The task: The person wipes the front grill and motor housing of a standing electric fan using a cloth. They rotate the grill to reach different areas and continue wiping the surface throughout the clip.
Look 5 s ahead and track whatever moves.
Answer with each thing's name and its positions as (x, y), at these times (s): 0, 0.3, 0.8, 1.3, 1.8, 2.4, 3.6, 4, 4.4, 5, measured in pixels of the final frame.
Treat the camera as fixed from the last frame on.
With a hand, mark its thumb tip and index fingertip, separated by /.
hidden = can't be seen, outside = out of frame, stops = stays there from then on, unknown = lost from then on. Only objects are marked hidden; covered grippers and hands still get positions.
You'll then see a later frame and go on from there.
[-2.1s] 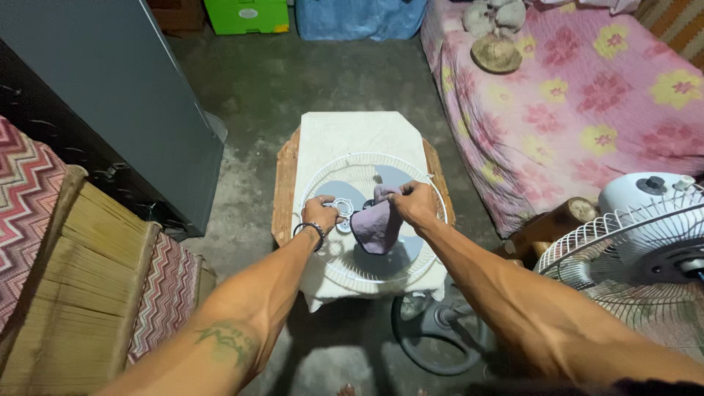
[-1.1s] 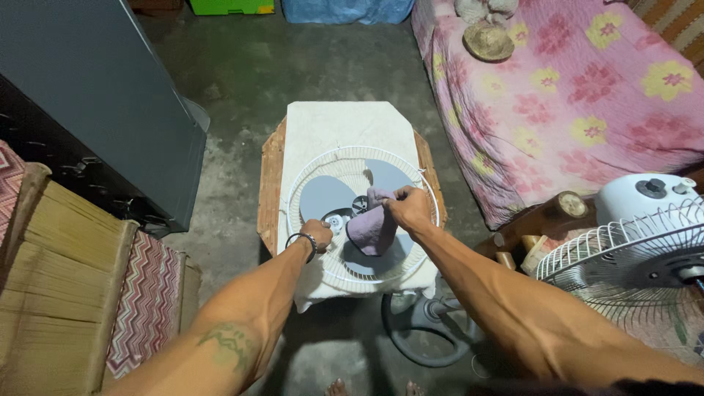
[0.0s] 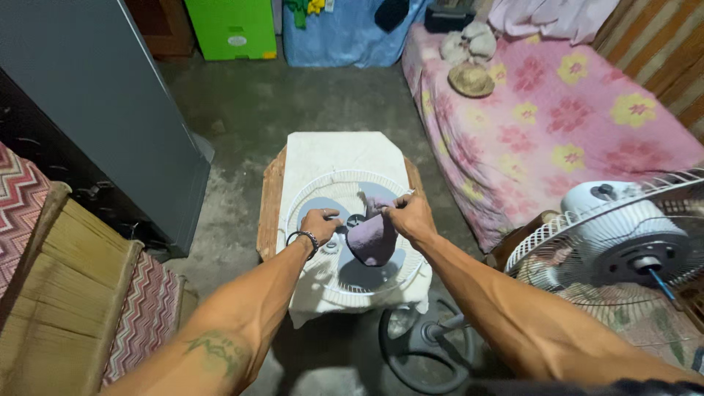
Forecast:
purple and dark gray cloth: (372, 238) (378, 245) (406, 263) (425, 267) (445, 266) (506, 286) (535, 277) (539, 271) (547, 280) (547, 280)
white wire fan grill with slotted hub: (627, 253) (627, 253) (627, 253) (627, 253) (627, 253) (627, 253) (554, 214) (619, 235) (634, 256) (621, 246)
left hand: (341, 222)/(336, 213) (359, 229)/(357, 218) (402, 243)/(403, 215) (411, 246)/(391, 242) (446, 237)/(434, 227) (473, 221)/(465, 217) (513, 191)/(505, 186) (629, 149)/(637, 127) (642, 172)/(660, 145) (666, 143)/(666, 119)
right hand: (386, 211)/(394, 210) (394, 216)/(403, 216) (419, 221)/(422, 215) (430, 225)/(432, 222) (449, 218)/(449, 213) (522, 212)/(518, 222) (545, 214)/(545, 222) (557, 211)/(553, 217) (564, 222)/(556, 229) (567, 224)/(555, 231)

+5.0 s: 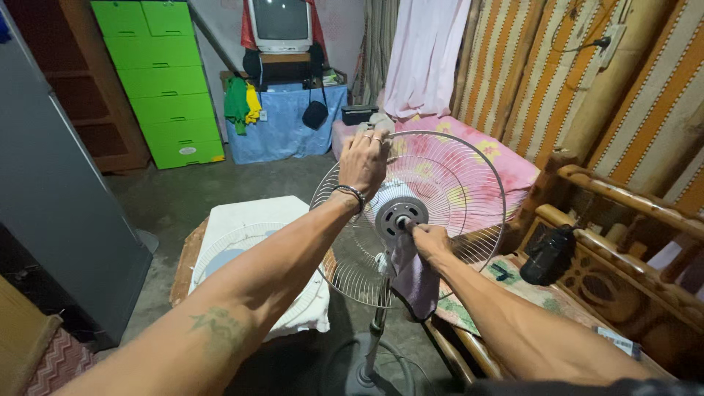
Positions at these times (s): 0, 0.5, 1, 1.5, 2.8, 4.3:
purple and dark gray cloth: (415, 275) (409, 277) (409, 272) (428, 280) (478, 228) (479, 210)
white wire fan grill with slotted hub: (405, 218) (407, 221) (408, 225) (420, 226) (489, 211) (491, 198)
left hand: (390, 146)/(385, 133) (398, 142)/(379, 138) (392, 144)/(380, 146) (391, 134)/(376, 138) (404, 141)/(402, 168) (407, 152)/(409, 185)
right hand: (410, 225)/(411, 235) (408, 226)/(407, 240) (410, 222)/(411, 233) (435, 220)/(436, 239) (484, 192)/(485, 179) (434, 194)/(432, 179)

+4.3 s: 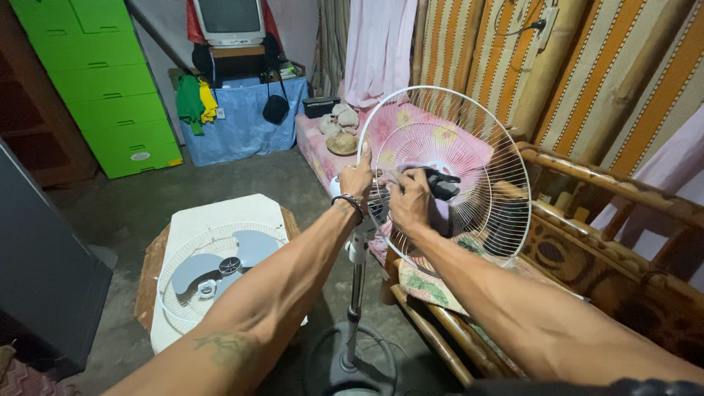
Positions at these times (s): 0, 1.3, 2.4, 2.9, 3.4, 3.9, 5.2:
purple and dark gray cloth: (438, 196) (399, 183) (390, 186) (393, 193) (399, 193) (425, 215) (438, 177)
white wire fan grill with slotted hub: (440, 181) (446, 176) (440, 174) (447, 178) (455, 179) (450, 183) (441, 179)
right hand: (395, 183)/(392, 169) (378, 192)/(382, 179) (380, 199)/(382, 179) (400, 207)/(392, 185) (407, 203)/(399, 186) (441, 196)/(431, 179) (423, 193)/(418, 173)

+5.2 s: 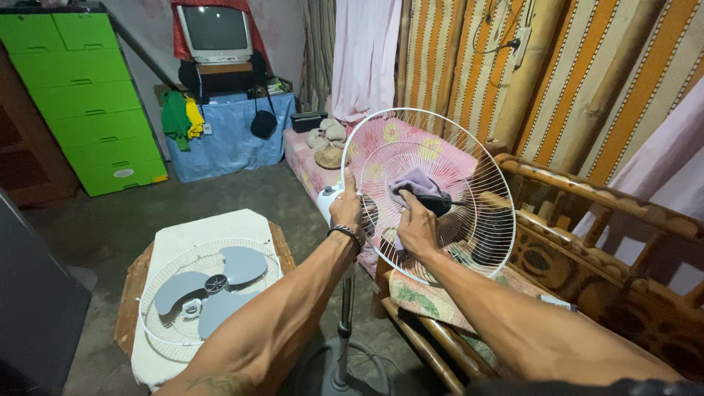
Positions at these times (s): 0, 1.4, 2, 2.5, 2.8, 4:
purple and dark gray cloth: (421, 192) (406, 191) (376, 185) (369, 184) (378, 186) (399, 195)
white wire fan grill with slotted hub: (425, 195) (437, 190) (435, 181) (431, 181) (433, 181) (434, 188)
right hand: (407, 208)/(402, 189) (377, 201)/(372, 193) (354, 199)/(350, 195) (348, 201)/(345, 179) (358, 206)/(349, 187) (377, 196)/(382, 168)

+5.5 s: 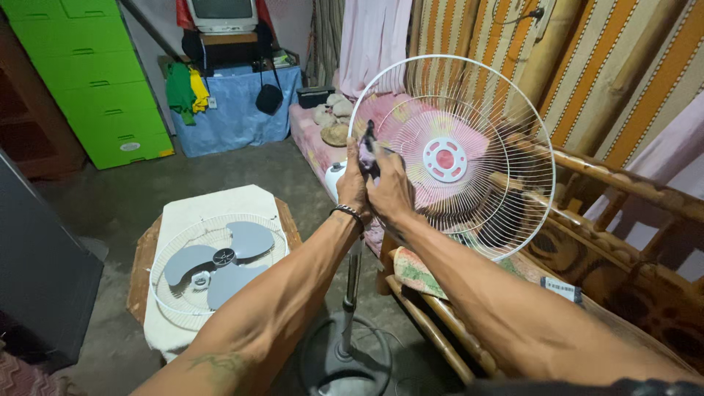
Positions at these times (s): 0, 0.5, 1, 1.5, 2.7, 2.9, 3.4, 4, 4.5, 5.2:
purple and dark gray cloth: (370, 157) (376, 161) (386, 178) (385, 179) (429, 140) (427, 140) (394, 149) (404, 145) (416, 162) (423, 168)
white wire fan grill with slotted hub: (445, 158) (446, 151) (444, 156) (440, 154) (433, 134) (433, 134) (429, 137) (428, 145) stops
left hand: (350, 143)/(371, 161) (350, 143)/(372, 153) (353, 137)/(372, 158) (352, 131)/(366, 152) (338, 123)/(355, 136) (339, 123)/(359, 135) (339, 124)/(361, 142) (340, 128)/(361, 146) (335, 130)/(346, 141) (338, 130)/(355, 145)
right hand: (370, 177)/(375, 146) (373, 176)/(388, 156) (384, 173)/(396, 151) (389, 168)/(396, 146) (398, 151)/(417, 141) (398, 154)/(407, 159) (367, 170)/(370, 159) (400, 182)/(405, 186) (418, 163)/(432, 117) (419, 146)/(422, 118)

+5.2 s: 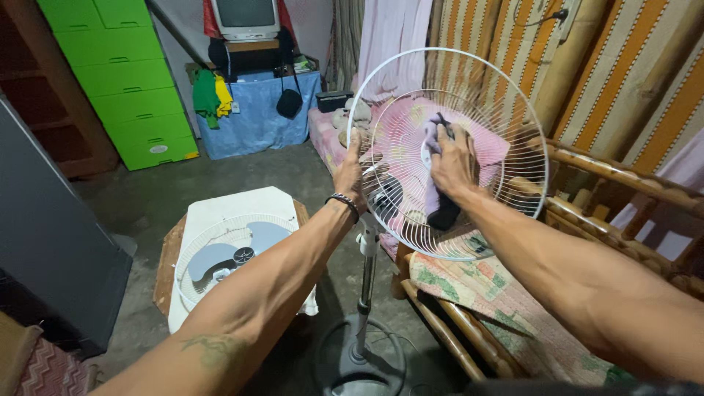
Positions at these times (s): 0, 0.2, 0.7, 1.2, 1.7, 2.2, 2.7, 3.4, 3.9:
purple and dark gray cloth: (440, 171) (440, 161) (414, 152) (427, 164) (435, 156) (444, 160) (422, 159) (399, 158) (411, 180)
white wire fan grill with slotted hub: (443, 153) (446, 152) (450, 159) (452, 173) (455, 170) (468, 176) (469, 168) (472, 136) (456, 144)
left hand: (356, 132)/(372, 147) (357, 133)/(372, 142) (354, 134)/(376, 146) (380, 131)/(380, 154) (387, 138)/(395, 133) (403, 131)/(406, 134) (403, 120)/(408, 138) (370, 117)/(397, 127) (369, 109)/(380, 127)
right hand: (436, 149)/(440, 121) (420, 154)/(422, 127) (385, 166)/(381, 142) (407, 168)/(403, 138) (416, 157)/(425, 124) (427, 153)/(439, 122) (406, 149)/(408, 125) (388, 130)/(383, 113) (405, 165)/(394, 152)

